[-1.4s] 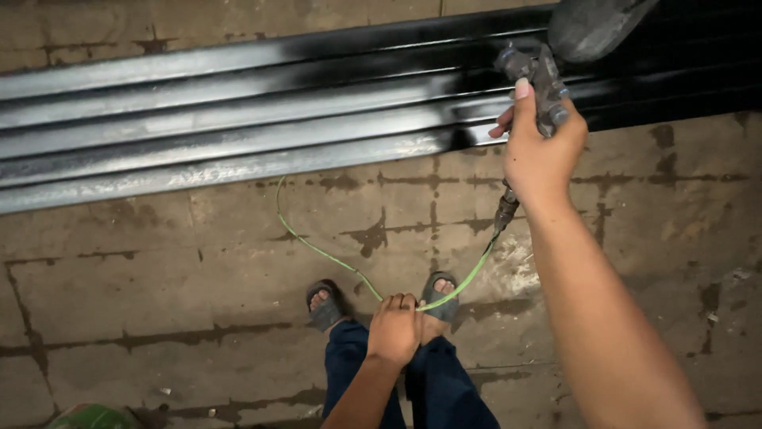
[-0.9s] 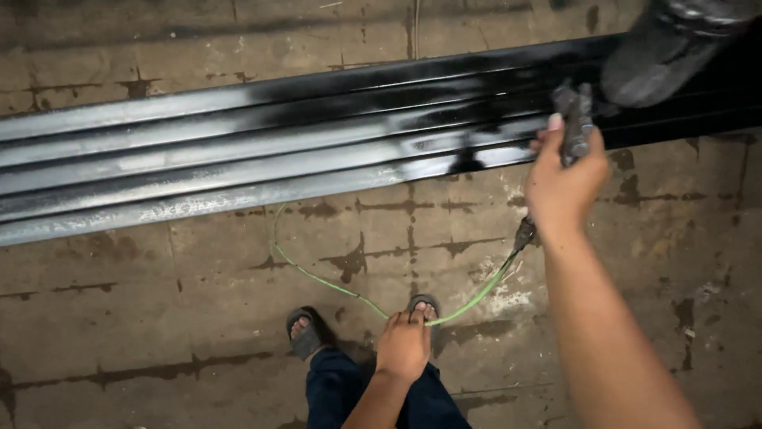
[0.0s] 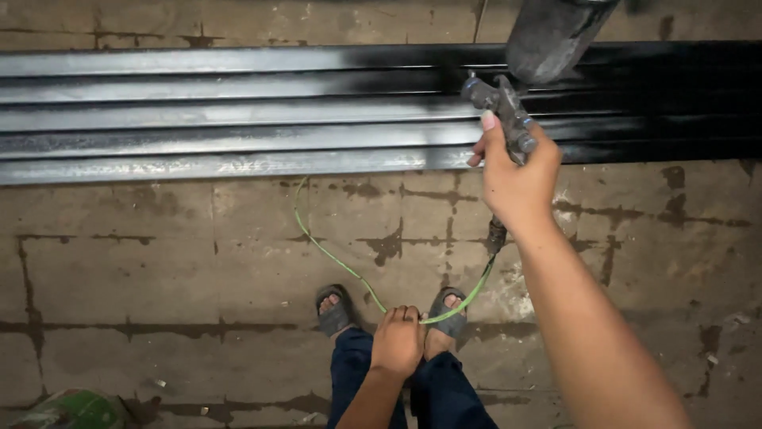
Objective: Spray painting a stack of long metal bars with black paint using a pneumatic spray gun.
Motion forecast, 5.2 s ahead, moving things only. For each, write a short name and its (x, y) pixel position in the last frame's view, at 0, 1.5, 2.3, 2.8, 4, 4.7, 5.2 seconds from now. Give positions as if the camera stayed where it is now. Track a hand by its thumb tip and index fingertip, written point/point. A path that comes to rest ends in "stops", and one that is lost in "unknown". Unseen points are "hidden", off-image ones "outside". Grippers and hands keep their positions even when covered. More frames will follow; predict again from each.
gray metal spray gun with paint cup: (508, 105) (582, 136) (504, 167) (429, 163) (522, 169) (508, 180) (436, 181)
thin green air hose: (382, 309) (392, 317) (379, 324) (364, 326) (376, 324) (383, 326) (367, 330)
left hand: (422, 324)/(415, 320) (438, 334)/(427, 333) (416, 351)/(410, 345) (400, 347)/(396, 336) (414, 346)/(410, 343) (418, 352)/(414, 348) (404, 355)/(398, 347)
right hand: (491, 114)/(485, 149) (563, 148)/(557, 149) (492, 183)/(490, 199) (420, 186)/(424, 202) (510, 182)/(499, 207) (495, 201)/(493, 208) (428, 201)/(429, 209)

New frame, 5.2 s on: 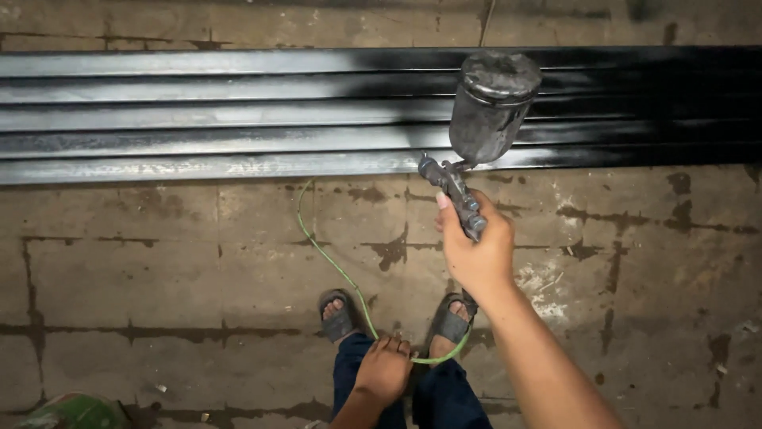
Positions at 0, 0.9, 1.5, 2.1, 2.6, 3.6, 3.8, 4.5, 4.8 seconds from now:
gray metal spray gun with paint cup: (452, 180) (438, 177) (521, 179) (609, 183) (529, 175) (416, 175) (403, 177) (528, 174) (576, 177)
thin green air hose: (374, 334) (370, 334) (389, 331) (405, 330) (400, 331) (367, 330) (367, 331) (388, 328) (399, 326)
left hand: (412, 360)/(406, 352) (408, 356)/(402, 346) (424, 355)/(419, 350) (439, 354)/(435, 348) (437, 356)/(431, 350) (404, 350)/(398, 344) (403, 350)/(398, 347) (427, 350)/(419, 345) (436, 350)/(429, 345)
right hand: (444, 200)/(445, 208) (427, 198)/(430, 197) (508, 193)/(505, 206) (590, 194)/(582, 210) (518, 191)/(516, 203) (405, 194)/(411, 197) (395, 199)/(395, 198) (514, 187)/(509, 206) (562, 189)/(547, 219)

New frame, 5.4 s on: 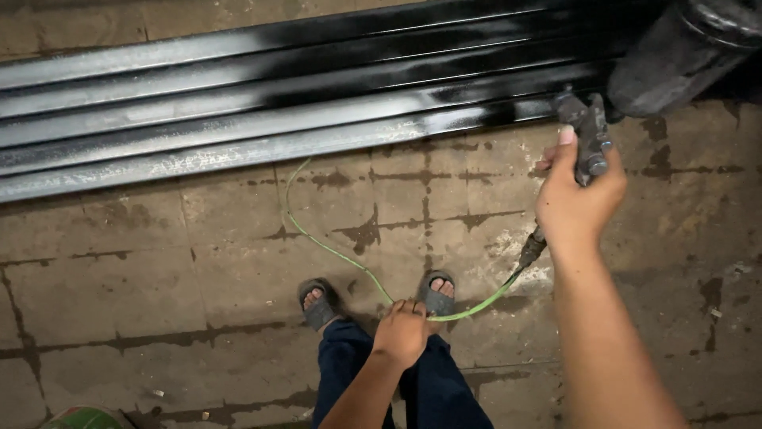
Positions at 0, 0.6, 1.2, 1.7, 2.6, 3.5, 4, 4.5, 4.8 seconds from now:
gray metal spray gun with paint cup: (593, 122) (472, 129) (381, 133) (325, 137) (427, 118) (566, 118) (469, 125) (406, 135) (357, 148)
thin green air hose: (389, 299) (375, 313) (356, 314) (348, 312) (368, 307) (399, 302) (384, 307) (375, 308) (371, 310)
left hand: (423, 324)/(421, 317) (414, 332)/(408, 321) (393, 329)/(388, 330) (385, 326)/(380, 325) (402, 326)/(399, 318) (437, 324)/(429, 321) (426, 331)/(415, 318) (415, 332)/(405, 319) (407, 333)/(402, 320)
right hand: (570, 128)/(562, 148) (459, 145)/(456, 172) (370, 151)/(375, 168) (316, 161)/(330, 169) (415, 134)/(418, 156) (548, 128)/(541, 151) (457, 138)/(456, 167) (396, 156)/(401, 169) (353, 181)/(359, 176)

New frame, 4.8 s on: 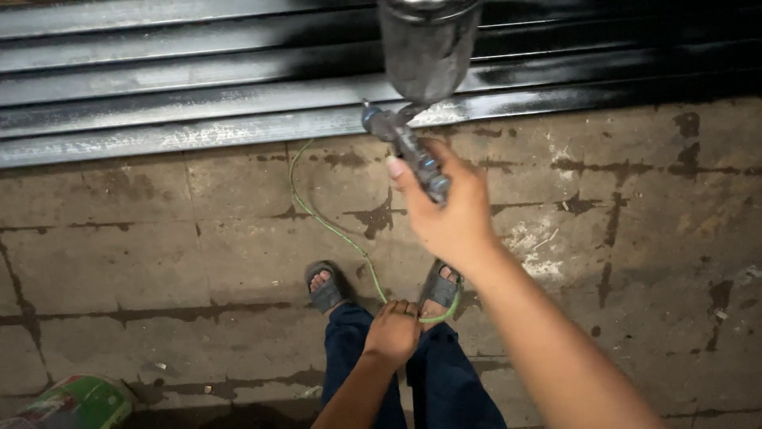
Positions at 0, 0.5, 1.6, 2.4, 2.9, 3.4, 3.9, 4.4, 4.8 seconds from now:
gray metal spray gun with paint cup: (401, 131) (487, 118) (471, 107) (344, 123) (399, 113) (508, 105) (562, 97) (414, 95) (353, 93)
thin green air hose: (383, 298) (386, 299) (384, 296) (358, 300) (364, 301) (388, 294) (401, 294) (371, 295) (355, 294)
left hand: (421, 323)/(415, 309) (423, 323)/(417, 311) (419, 321)/(415, 309) (395, 319)/(390, 315) (400, 317)/(394, 313) (421, 317)/(418, 306) (444, 319)/(432, 311) (407, 315)/(402, 311) (389, 315)/(387, 309)
right hand: (395, 168)/(399, 163) (471, 143)/(473, 141) (456, 126)/(461, 144) (334, 148)/(345, 155) (385, 132)/(393, 152) (491, 121)/(490, 145) (542, 113)/(533, 134) (399, 114)/(409, 139) (339, 111)/(350, 137)

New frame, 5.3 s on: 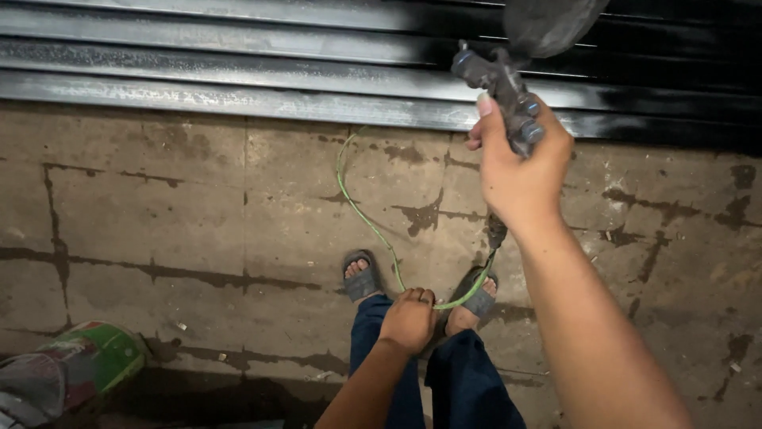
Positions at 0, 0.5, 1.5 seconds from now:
gray metal spray gun with paint cup: (506, 83) (625, 96) (591, 90)
thin green air hose: (402, 286) (419, 288) (424, 288)
left hand: (434, 309)/(431, 301) (453, 311)/(446, 307) (453, 314)/(452, 307)
right hand: (487, 98)/(486, 123) (600, 103)/(586, 126) (568, 98)/(564, 118)

